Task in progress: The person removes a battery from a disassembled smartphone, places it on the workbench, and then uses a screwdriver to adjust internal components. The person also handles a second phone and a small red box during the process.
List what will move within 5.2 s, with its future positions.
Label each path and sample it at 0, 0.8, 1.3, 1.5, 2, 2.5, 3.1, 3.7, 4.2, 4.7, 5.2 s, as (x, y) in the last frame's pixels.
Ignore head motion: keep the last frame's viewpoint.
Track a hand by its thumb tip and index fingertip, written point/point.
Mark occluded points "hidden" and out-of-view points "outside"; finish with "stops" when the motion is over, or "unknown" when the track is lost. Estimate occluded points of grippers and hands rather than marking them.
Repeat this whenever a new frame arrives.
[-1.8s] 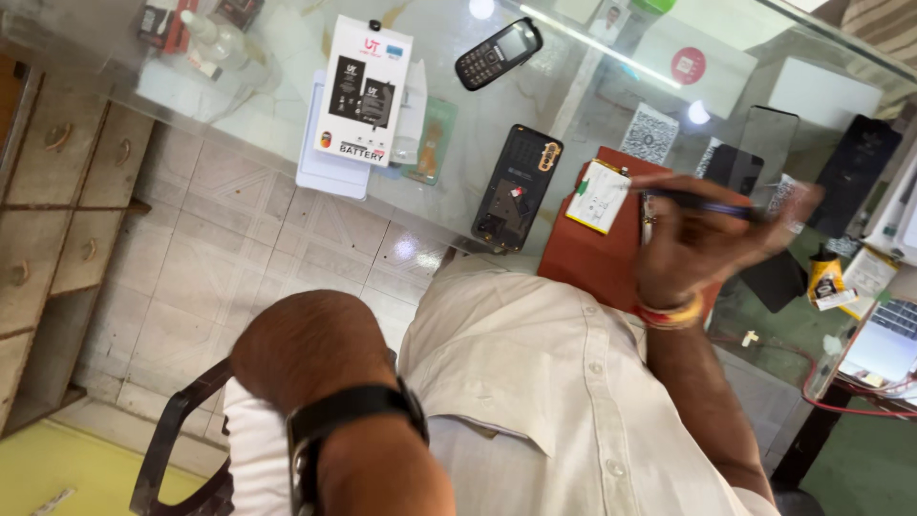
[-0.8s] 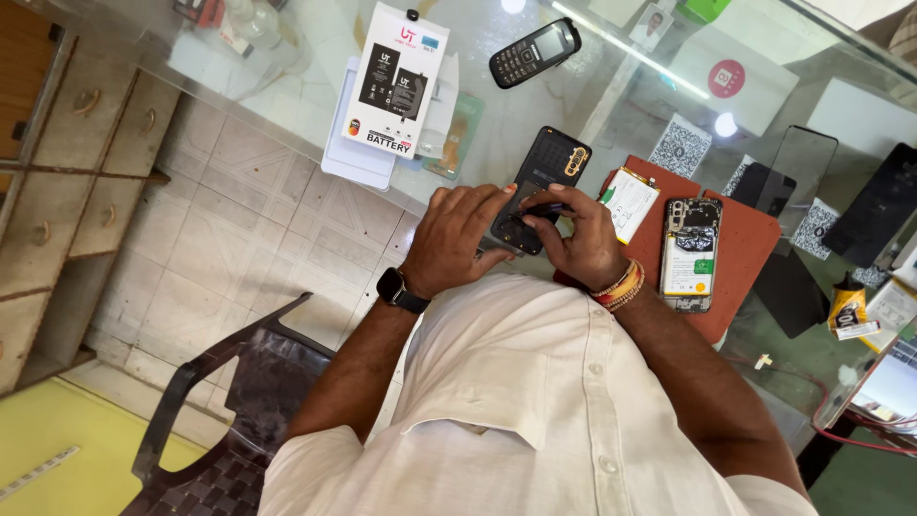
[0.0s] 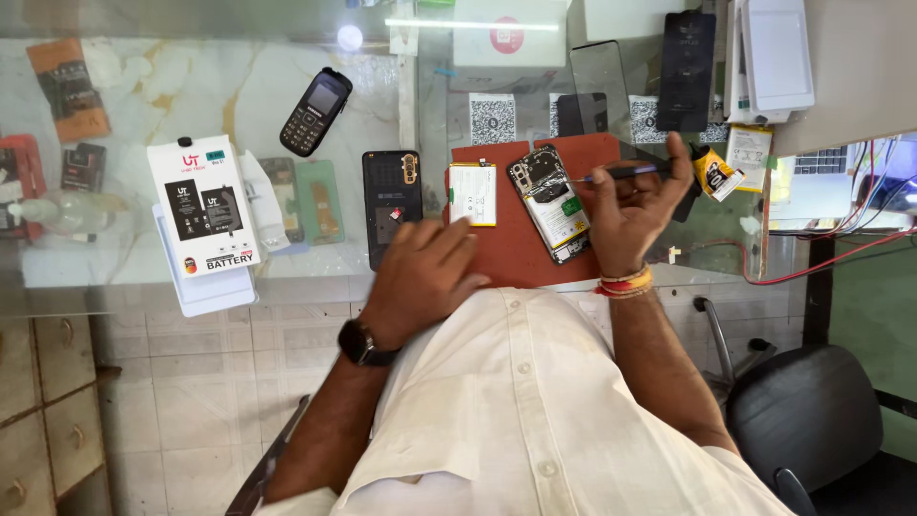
dark purple precision screwdriver: (625, 172) (603, 163) (602, 165) (604, 165) (602, 165) (590, 172) (586, 170) stops
left hand: (484, 283)/(471, 239) (544, 272)/(536, 217) (544, 270)/(540, 213) (546, 269)/(538, 213) (548, 271)/(539, 213) (547, 276)/(541, 214) (548, 276)/(535, 223) (536, 277)/(526, 229) (534, 268)/(526, 235) (391, 280)/(358, 227) (409, 268)/(376, 208)
right hand: (600, 171)/(675, 140) (577, 164)/(643, 123) (578, 165)/(642, 126) (579, 167)/(644, 126) (578, 165)/(642, 126) (570, 169)/(617, 136) (566, 169)/(588, 127) (561, 169)/(584, 127) (561, 164)/(579, 126) (569, 164)/(582, 125) (573, 168)/(589, 134)

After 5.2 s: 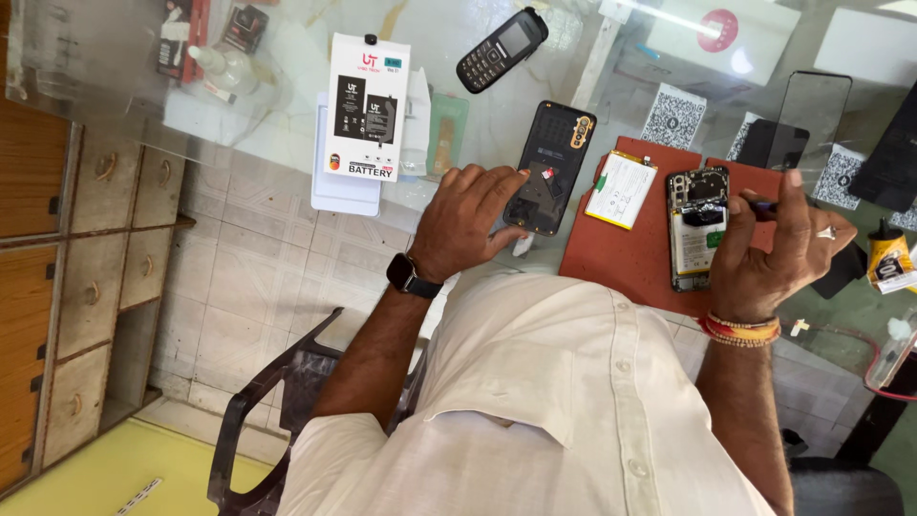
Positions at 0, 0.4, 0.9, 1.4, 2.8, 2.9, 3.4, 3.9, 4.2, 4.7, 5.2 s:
dark purple precision screwdriver: (759, 206) (754, 209) (596, 172) (591, 173) (743, 228) (743, 227) (740, 227) (723, 216) (731, 217) (732, 204) (728, 202)
left hand: (525, 239)/(523, 170) (525, 235)/(526, 172) (504, 213)/(483, 198) (506, 216)/(487, 200) (507, 223)/(490, 202) (507, 222)/(491, 201) (506, 221)/(490, 200) (508, 222)/(490, 202) (508, 221)/(491, 200) stops
right hand: (742, 202)/(788, 176) (733, 201)/(797, 181) (576, 179)/(606, 140) (571, 178)/(603, 141) (724, 228)/(800, 208) (725, 227)/(800, 208) (723, 227)/(798, 205) (694, 211)/(750, 177) (702, 210)/(755, 180) (712, 205)/(749, 172) (712, 207)/(745, 172)

